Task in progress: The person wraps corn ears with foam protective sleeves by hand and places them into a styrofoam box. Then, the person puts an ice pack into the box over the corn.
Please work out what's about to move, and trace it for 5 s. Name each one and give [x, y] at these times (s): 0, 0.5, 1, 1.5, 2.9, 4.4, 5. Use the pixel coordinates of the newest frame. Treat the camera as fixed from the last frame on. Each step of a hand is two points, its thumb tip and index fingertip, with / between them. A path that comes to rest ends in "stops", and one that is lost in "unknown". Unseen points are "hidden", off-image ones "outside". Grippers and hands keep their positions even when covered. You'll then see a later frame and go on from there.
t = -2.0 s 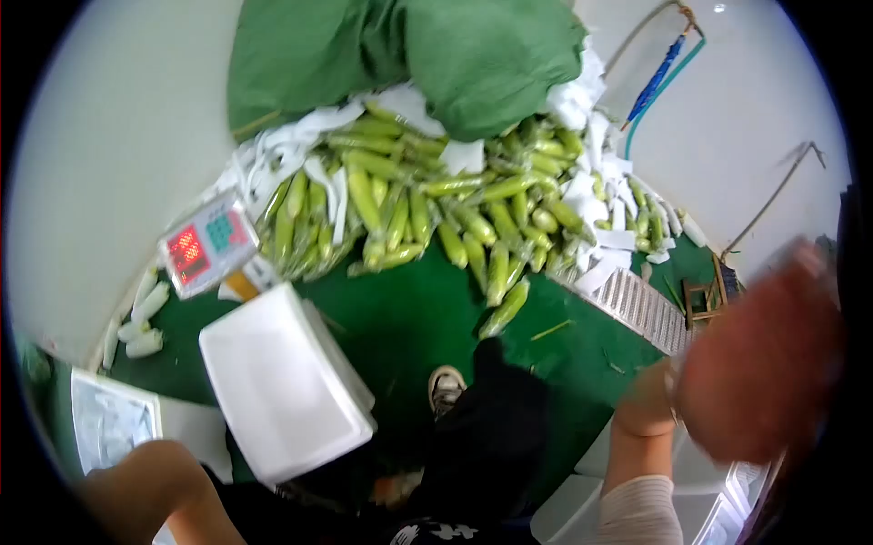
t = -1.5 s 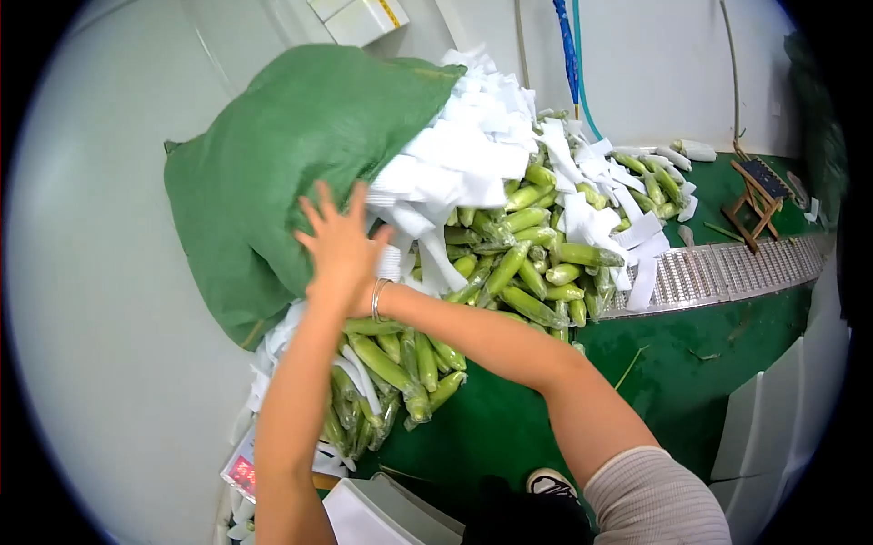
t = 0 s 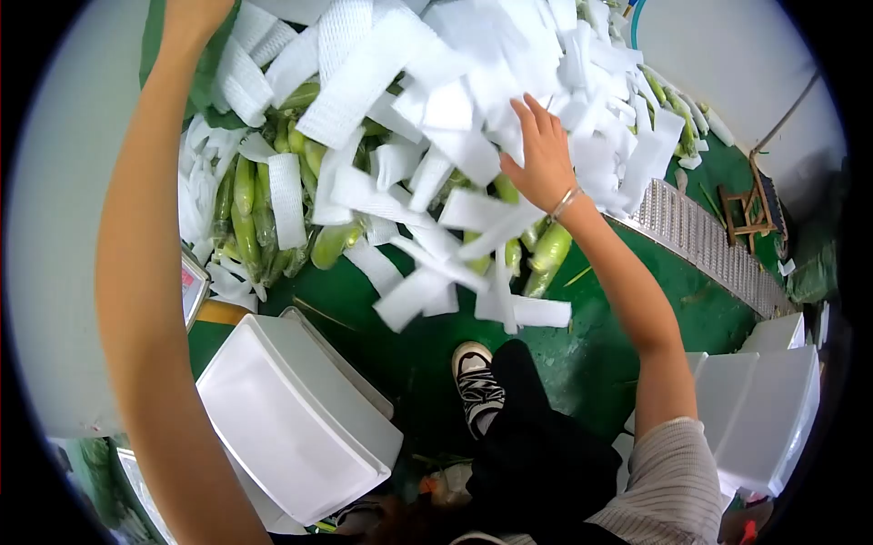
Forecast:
large green sack: [184, 61] [203, 124] stops
green corn ear: [334, 245] [334, 245] [334, 245] [334, 245] [317, 305] [327, 282] [321, 259]
white foam net sleeve: hidden hidden [374, 288] [374, 288] [352, 362] [329, 283] [321, 259]
white foam net sleeve: hidden hidden hidden hidden hidden [418, 283] [373, 218]
left hand: outside [351, 391]/[332, 351] [429, 387]/[411, 373] [377, 375]/[367, 368] [352, 332]/[365, 317] [360, 300]/[331, 296] [360, 228]/[360, 223]
right hand: [509, 156]/[518, 103] [513, 274]/[519, 249] [428, 344]/[420, 326] [371, 238]/[374, 218] [358, 329]/[367, 321] [427, 266]/[424, 253] [394, 214]/[395, 218]

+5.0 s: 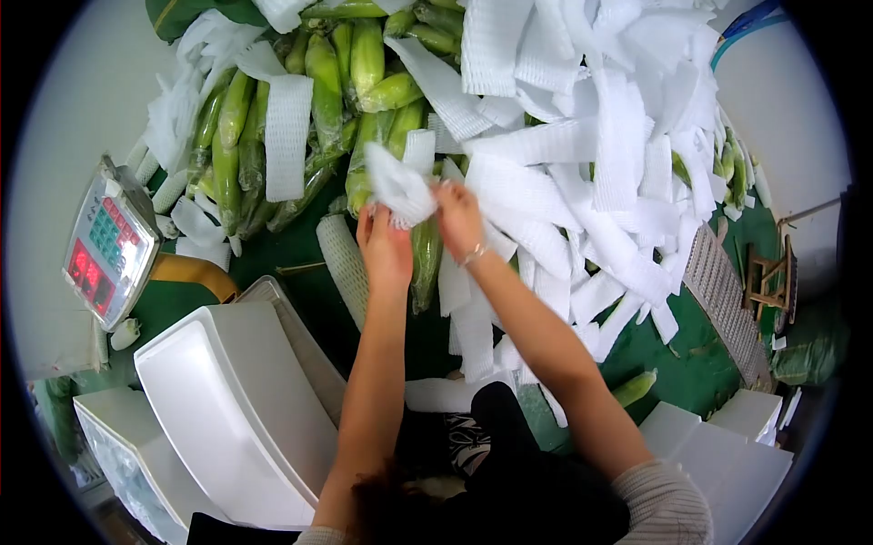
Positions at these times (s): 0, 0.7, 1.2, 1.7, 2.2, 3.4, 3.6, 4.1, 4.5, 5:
green corn ear: [426, 259] [418, 326] [387, 319] [468, 322] [371, 294] [381, 331] stops
green corn ear: hidden hidden [367, 169] [367, 169] [367, 169] [367, 169] [367, 169] [369, 172] [346, 190] [343, 274]
white foam net sleeve: [400, 185] [424, 335] [387, 322] [465, 322] [370, 295] [381, 332] stops
white foam net sleeve: hidden hidden hidden hidden [420, 328] [353, 300] [335, 223] [365, 185] [346, 197] [344, 274]
white foam net sleeve: hidden hidden hidden hidden [431, 114] [431, 114] [431, 114] [431, 114] [431, 114] [420, 130]
left hand: [381, 199]/[381, 190] [388, 306]/[390, 310] [384, 319]/[389, 304] [484, 333]/[464, 305] [368, 291]/[352, 276] [367, 283]/[393, 276] [358, 217]/[377, 220] [332, 186]/[335, 190] [304, 199]/[314, 192] [358, 307]/[321, 293]
right hand: [430, 187]/[430, 192] [436, 292]/[441, 308] [426, 314]/[434, 297] [506, 162]/[544, 137] [414, 255]/[413, 258] [403, 256]/[411, 261] [387, 184]/[395, 201] [384, 174]/[383, 184] [352, 226]/[348, 220] [409, 92]/[402, 52]

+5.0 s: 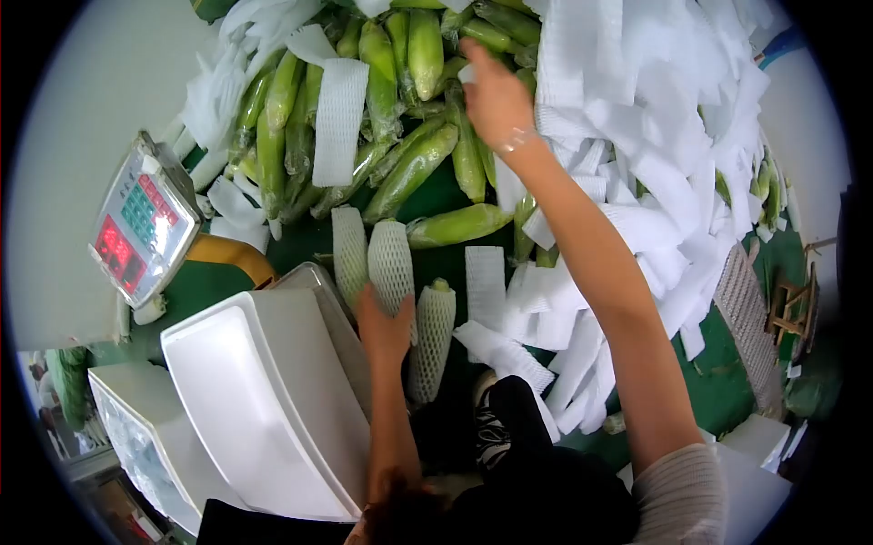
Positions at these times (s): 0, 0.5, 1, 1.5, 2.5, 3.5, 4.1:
green corn ear: [390, 266] [417, 275] stops
green corn ear: [457, 225] [450, 230] [447, 233] [429, 271] [429, 268] [440, 265] [440, 265]
white foam net sleeve: [390, 266] [417, 275] stops
white foam net sleeve: [491, 129] [442, 208] [487, 274] [411, 279] [430, 269] [440, 265] [440, 265]
white foam net sleeve: [484, 283] [484, 283] [484, 283] [484, 283] [484, 283] [422, 135] [423, 180]
left hand: [403, 301]/[366, 284] [438, 236]/[440, 230] [446, 230]/[474, 230] [403, 265]/[422, 260] [398, 271]/[423, 261] [431, 140]/[418, 127] [408, 188]/[393, 177]
right hand: [472, 88]/[468, 48] [473, 208]/[473, 211] [479, 230]/[507, 240] [440, 221]/[441, 231] [446, 308]/[447, 292] [450, 119]/[452, 121] [437, 154]/[436, 166]

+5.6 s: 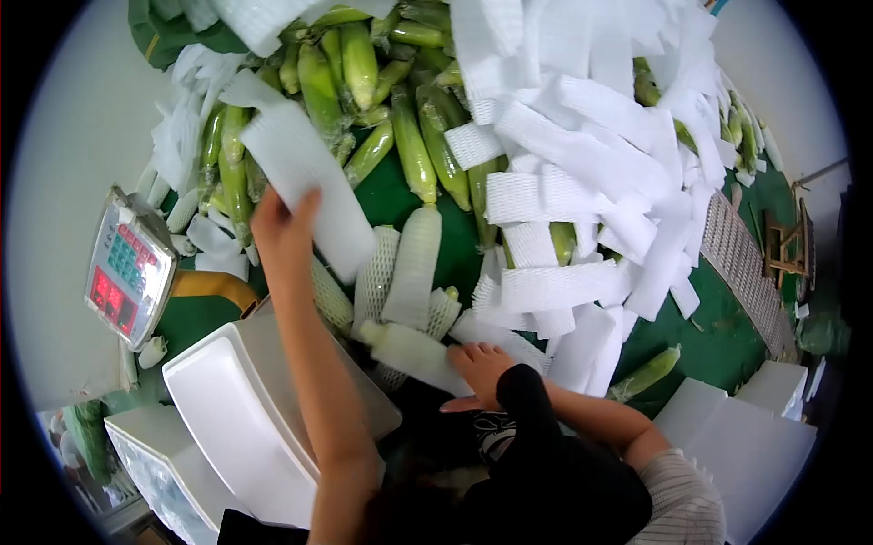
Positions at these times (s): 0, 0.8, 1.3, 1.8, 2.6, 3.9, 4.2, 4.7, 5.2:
green corn ear: [330, 297] [330, 297] [330, 297] [330, 297] [330, 297] [330, 297] [330, 297] [330, 297] [319, 282]
green corn ear: [412, 354] [421, 375] [421, 375] [421, 375] [421, 375] [215, 468] [235, 417] [236, 403] [236, 403]
green corn ear: [483, 198] [483, 198] [483, 198] [486, 203] [529, 315] [261, 466] [270, 420] [259, 403] [259, 403]
white foam net sleeve: [330, 297] [330, 297] [330, 297] [330, 297] [330, 297] [330, 297] [330, 297] [330, 297] [319, 282]
white foam net sleeve: [420, 358] [427, 377] [427, 377] [427, 377] [427, 377] [218, 475] [237, 424] [237, 409] [237, 409]
white foam net sleeve: [308, 188] [464, 241] [421, 320] [485, 204] [530, 313] [262, 464] [271, 418] [259, 403] [259, 403]
left hand: [316, 191]/[307, 179] [467, 202]/[468, 203] [453, 263]/[475, 249] [457, 191]/[464, 196] [436, 367]/[401, 364] [202, 467]/[211, 443] [239, 424]/[228, 405] [272, 451]/[241, 425] [273, 449]/[256, 427]
right hand: [445, 384]/[458, 334] [511, 201]/[507, 192] [488, 267]/[493, 243] [497, 177]/[501, 182] [518, 355]/[527, 291] [230, 470]/[246, 446] [241, 420]/[261, 383] [396, 339]/[383, 311] [322, 289]/[343, 255]

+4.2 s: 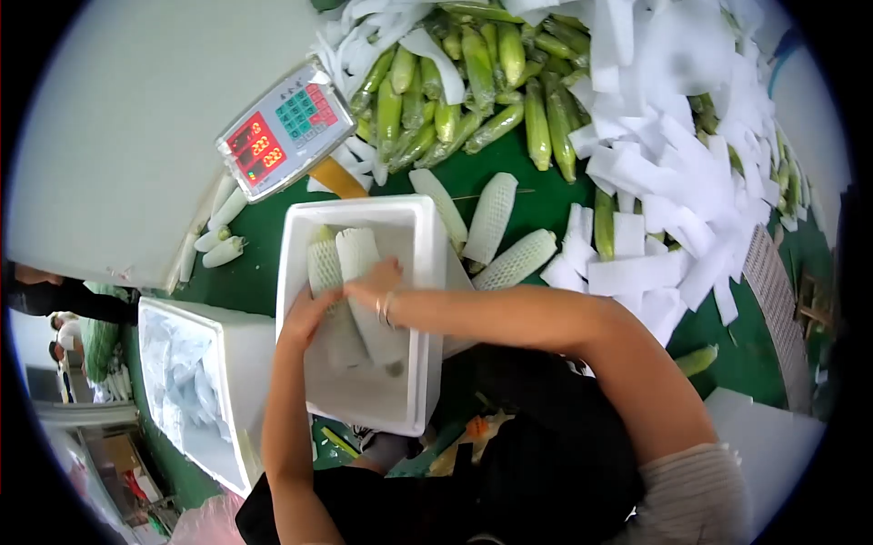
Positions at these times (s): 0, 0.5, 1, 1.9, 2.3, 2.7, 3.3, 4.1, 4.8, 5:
green corn ear: [439, 207] [439, 207] [441, 208] [620, 252] [529, 166] [531, 195] [567, 195] [359, 275] stops
green corn ear: [516, 260] [516, 260] [516, 260] [536, 252] [542, 242] [536, 258] [522, 217] [337, 273] hidden hidden
green corn ear: [490, 218] [490, 218] [490, 218] [490, 218] [490, 218] [490, 218] [490, 218] [490, 218] [500, 160] [494, 174]
green corn ear: [371, 300] [366, 281] [366, 281] [366, 281] [366, 281] [366, 281] [366, 281] hidden hidden hidden
white foam net sleeve: [439, 207] [439, 207] [441, 208] [620, 252] [529, 166] [531, 195] [567, 195] [359, 275] stops
white foam net sleeve: [516, 260] [516, 260] [516, 260] [536, 252] [542, 242] [536, 258] [522, 217] [337, 273] hidden hidden
white foam net sleeve: [490, 218] [490, 218] [490, 218] [490, 218] [490, 218] [490, 218] [490, 218] [490, 218] [500, 160] [494, 174]
white foam net sleeve: [371, 300] [366, 281] [366, 281] [366, 281] [366, 281] [366, 281] [366, 281] hidden hidden hidden
white foam net sleeve: hidden hidden hidden hidden hidden hidden hidden [638, 260] [628, 225] [651, 239]
left hand: [339, 293]/[328, 280] [356, 335]/[336, 299] [387, 305]/[378, 280] [527, 278]/[513, 249] [538, 261]/[533, 238] [537, 243]/[528, 247] [531, 217]/[502, 211] [351, 301]/[321, 278] [511, 186]/[494, 160] [572, 206]/[569, 193]
right hand: [350, 285]/[382, 257] [519, 240]/[516, 215] [446, 210]/[464, 195] [620, 246]/[619, 231] [539, 181]/[526, 155] [519, 193]/[520, 198] [558, 190]/[568, 183] [493, 256]/[479, 234] [652, 240]/[657, 230] [667, 236]/[660, 228]

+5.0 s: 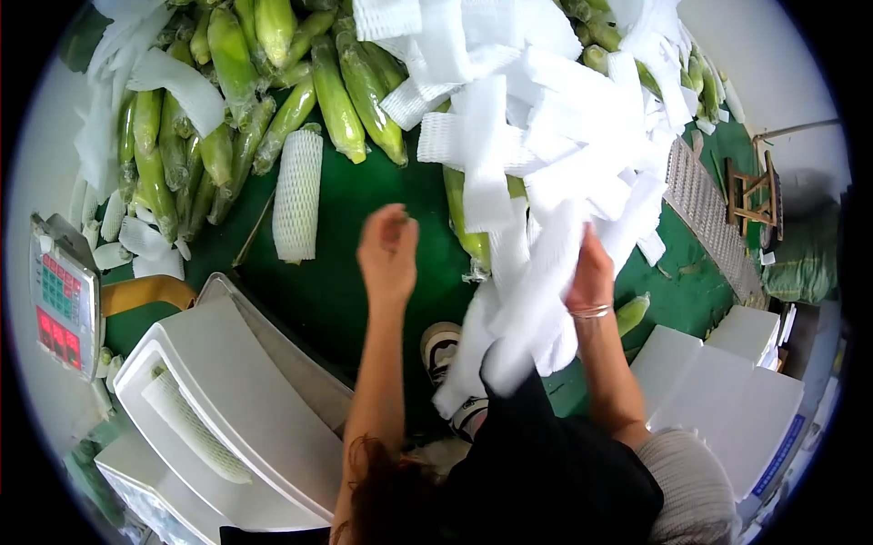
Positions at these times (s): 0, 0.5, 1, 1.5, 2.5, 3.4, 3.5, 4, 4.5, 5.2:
green corn ear: [468, 218] [471, 204] [429, 304] [450, 250] [337, 279] [334, 277] [334, 277] [334, 277] [334, 277] [381, 322]
green corn ear: [371, 102] [371, 102] [371, 102] [371, 102] [371, 102] [366, 85] [365, 88] [438, 224] [399, 158] [367, 280]
white foam net sleeve: [536, 293] [473, 234] [404, 340] [460, 259] [337, 279] [334, 280] [334, 280] [334, 280] [334, 280] [380, 323]
white foam net sleeve: hidden hidden hidden hidden [415, 195] [415, 180] [422, 176] [475, 254] [402, 161] [364, 304]
left hand: [403, 225]/[394, 207] [458, 216]/[448, 210] [410, 292]/[427, 279] [439, 260]/[440, 250] [360, 307]/[320, 297] [373, 133]/[374, 147] [374, 132]/[383, 147] [396, 223]/[420, 219] [407, 200]/[406, 195] [393, 306]/[348, 298]
right hand: [564, 240]/[551, 228] [489, 230]/[493, 235] [462, 275]/[464, 282] [553, 324]/[562, 312] [424, 223]/[426, 183] [389, 137]/[406, 135] [389, 141]/[402, 155] [429, 193]/[438, 210] [419, 200]/[432, 149] [385, 363]/[377, 284]

